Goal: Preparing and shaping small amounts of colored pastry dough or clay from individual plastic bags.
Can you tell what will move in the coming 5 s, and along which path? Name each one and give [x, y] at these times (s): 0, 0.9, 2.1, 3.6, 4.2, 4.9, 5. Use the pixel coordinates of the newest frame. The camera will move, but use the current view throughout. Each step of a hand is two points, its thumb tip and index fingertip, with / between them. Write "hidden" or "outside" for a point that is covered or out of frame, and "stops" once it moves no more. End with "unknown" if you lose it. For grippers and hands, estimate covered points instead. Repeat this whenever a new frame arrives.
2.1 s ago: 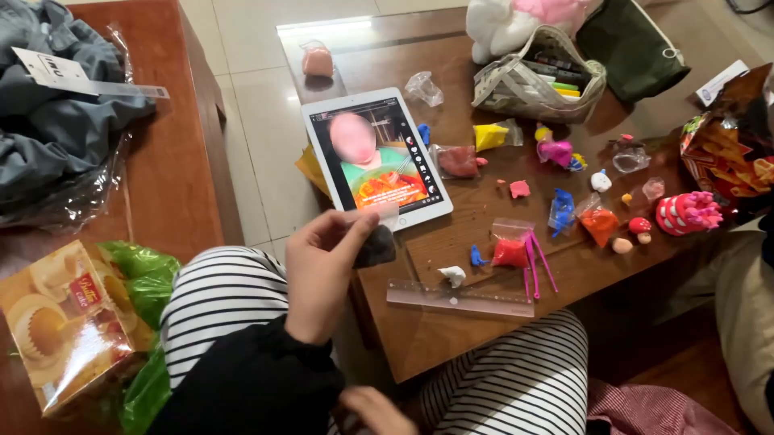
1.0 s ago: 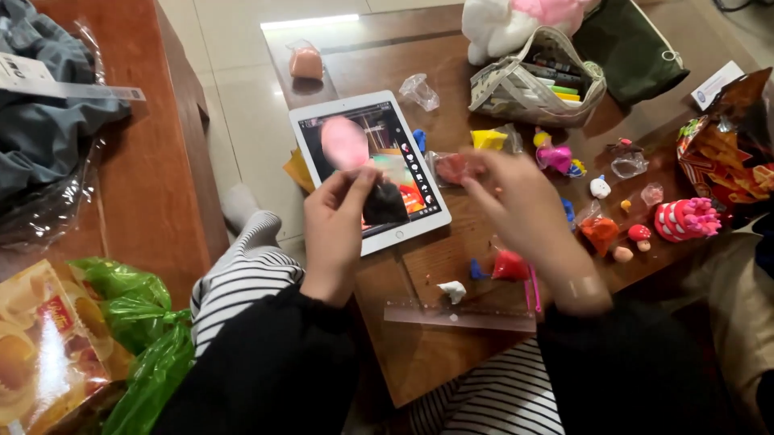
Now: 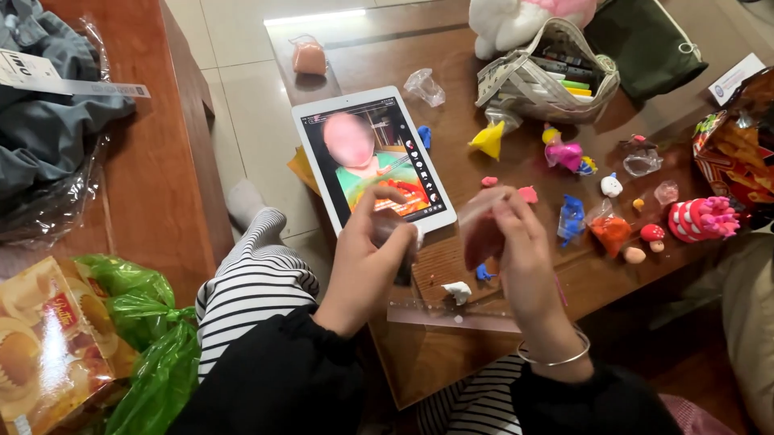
bag of reddish-brown clay: [481, 230] [453, 253] [437, 279] [406, 278] [402, 288] [401, 302] hidden
bag of yellow clay: [490, 138] [490, 138] [490, 138] [490, 138] [490, 142] [458, 268] [453, 277]
left hand: [414, 226]/[410, 206] [458, 253]/[455, 242] [452, 276]/[449, 269] [417, 290]/[399, 237] [403, 304]/[403, 248] [439, 299]/[436, 254] [447, 303]/[445, 256]
right hand: [504, 204]/[474, 206] [476, 251]/[475, 248] [453, 266]/[456, 270] [497, 175]/[510, 159] [497, 138]/[511, 138] [465, 284]/[466, 253] [461, 286]/[461, 257]

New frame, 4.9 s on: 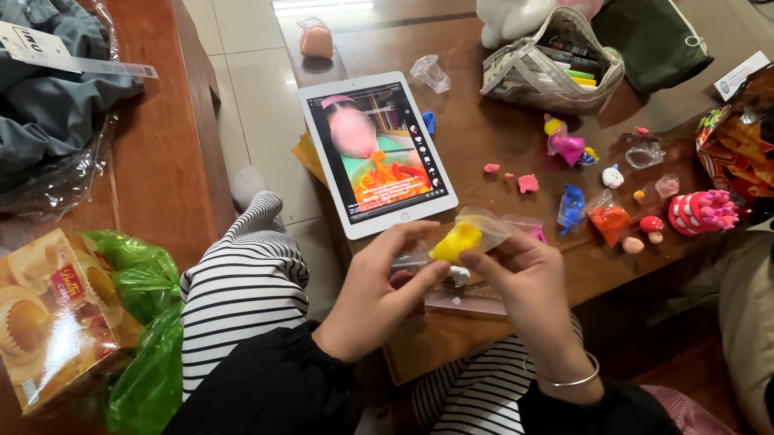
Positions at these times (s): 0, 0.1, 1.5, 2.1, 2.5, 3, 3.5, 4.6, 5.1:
bag of yellow clay: [461, 240] [456, 246] [448, 270] [450, 274] [448, 280] [437, 268] [440, 280] [447, 287] [453, 288]
left hand: [441, 272]/[439, 230] [449, 276]/[449, 232] [445, 291]/[451, 248] [443, 288]/[457, 248] [451, 301]/[462, 259] [441, 267]/[445, 249] [443, 262]/[446, 254] [444, 265]/[444, 271] [449, 271]/[452, 264]
right hand: [467, 262]/[469, 234] [463, 265]/[464, 237] [487, 266]/[475, 258] [483, 287]/[494, 278] [470, 280]/[475, 277] [462, 274]/[466, 260] [474, 276]/[471, 270] [466, 280]/[462, 273] [468, 274]/[464, 265]

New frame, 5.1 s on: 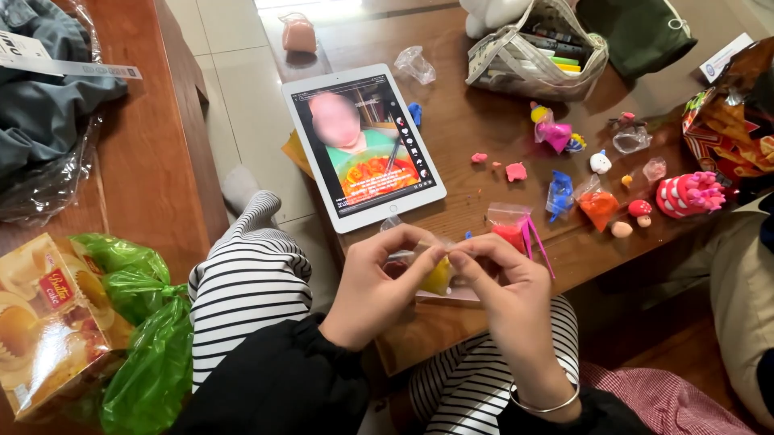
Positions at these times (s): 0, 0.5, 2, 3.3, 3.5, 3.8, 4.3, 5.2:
bag of reddish-brown clay: hidden hidden hidden [374, 280] [372, 288] hidden hidden outside
bag of yellow clay: [435, 272] [433, 275] [447, 290] [421, 310] [413, 305] [414, 311] [428, 307] [590, 408]
left hand: [436, 259]/[440, 253] [432, 254]/[442, 253] [443, 283]/[451, 279] [390, 302]/[383, 250] [398, 308]/[395, 264] [400, 327]/[416, 273] [400, 305]/[392, 240] [612, 402]/[619, 353]
right hand: [456, 262]/[453, 254] [461, 262]/[457, 255] [460, 284]/[457, 279] [445, 314]/[443, 315] [436, 310]/[435, 312] [438, 299]/[430, 285] [456, 308]/[404, 273] [625, 424]/[589, 400]

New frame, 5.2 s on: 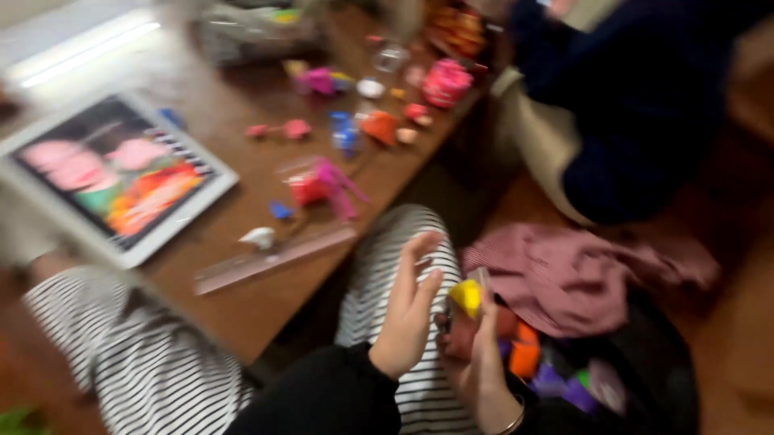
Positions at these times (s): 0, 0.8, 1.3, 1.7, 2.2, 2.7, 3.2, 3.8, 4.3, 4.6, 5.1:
bag of reddish-brown clay: [461, 336] [531, 372] [567, 390] [567, 390] [567, 390] [567, 390] [567, 390] [567, 390] hidden hidden hidden
bag of yellow clay: [468, 296] [585, 347] [585, 347] [585, 347] [585, 347] [585, 347] [585, 347] [585, 347] [585, 347] hidden hidden
red and white checked cloth: [568, 275] [568, 275] [573, 261] outside [705, 243] [705, 243] [705, 243] [705, 243] [705, 243] hidden hidden
bag of bright green clay: hidden hidden hidden hidden hidden [561, 404] [530, 346] [506, 311] [214, 285] [236, 289] [228, 304]
lump of white clay: [258, 237] [258, 237] [258, 237] [258, 237] [258, 237] [258, 237] [258, 237] [258, 237] [258, 237] [258, 237] [219, 255]
left hand: [442, 282]/[439, 240] [514, 297]/[531, 285] [512, 276]/[524, 263] [494, 331]/[504, 325] [481, 318]/[507, 305] [495, 331]/[516, 303] [523, 347]/[515, 349] [502, 321]/[491, 327] [201, 303]/[201, 307] [217, 309]/[203, 321] [228, 300]/[177, 253]
right hand: [487, 294]/[462, 291] [549, 365]/[618, 343] [670, 292]/[648, 283] [696, 276]/[682, 270] [550, 402]/[561, 377] [570, 400]/[571, 398] [576, 380]/[568, 370] [584, 395]/[597, 376] [372, 266]/[370, 246] [262, 242]/[261, 215] [228, 265]/[226, 253]

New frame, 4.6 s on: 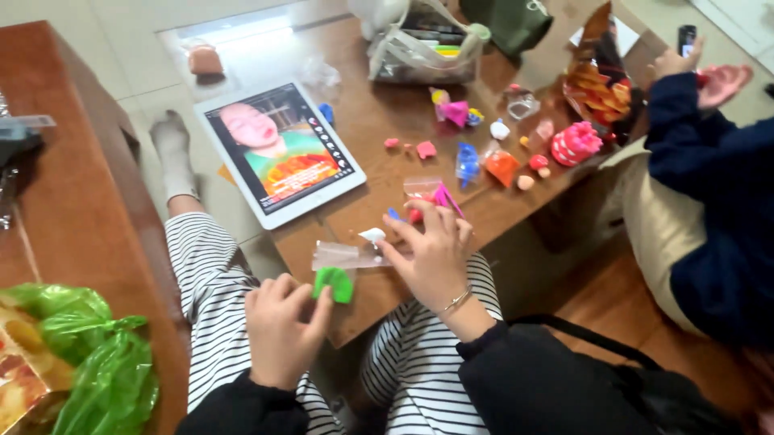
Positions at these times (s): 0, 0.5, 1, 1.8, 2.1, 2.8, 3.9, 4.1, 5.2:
lump of white clay: [373, 236] [356, 249] [252, 218] hidden hidden [257, 72] stops
piece of blue clay: [325, 114] [325, 114] [325, 114] [329, 112] [339, 104] [401, 170] [410, 349] [388, 332] [395, 325]
small clear plastic bag: [319, 75] [319, 75] [319, 75] [319, 75] [319, 75] [346, 147] [395, 351] [382, 324] [399, 316]
left hand: [328, 294]/[314, 302] [353, 291]/[333, 238] [243, 228]/[247, 209] [259, 72]/[259, 64] [306, 59]/[295, 55] [323, 142]/[338, 142] [400, 376]/[413, 351] [367, 338]/[385, 313] [388, 343]/[396, 309]
right hand: [382, 245]/[387, 221] [361, 259]/[360, 248] [401, 235]/[398, 216] [340, 127]/[341, 124] [342, 115]/[348, 106] [405, 192]/[428, 176] [412, 360]/[429, 345] [409, 354]/[400, 330] [397, 319]/[398, 305]

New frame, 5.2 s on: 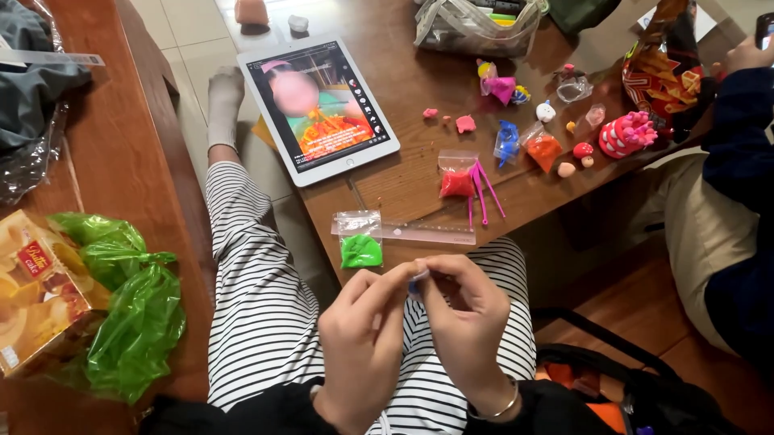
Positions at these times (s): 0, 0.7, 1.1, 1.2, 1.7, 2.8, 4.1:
piece of blue clay: [415, 284] [407, 274] [412, 278] [412, 269] [425, 256] [412, 267] [404, 277]
small clear plastic bag: [418, 277] [404, 277] [414, 280] [417, 273] [430, 261] [421, 273] [408, 258]
left hand: [405, 301]/[417, 267] [406, 292]/[397, 270] [401, 289]/[398, 268] [400, 289]/[403, 262] [423, 302]/[427, 270] [418, 303]/[406, 253] [396, 267]/[405, 238]
right hand: [416, 281]/[419, 266] [423, 299]/[420, 274] [409, 299]/[420, 280] [419, 287]/[430, 274] [427, 272]/[444, 274] [419, 286]/[422, 264] [421, 278]/[432, 253]

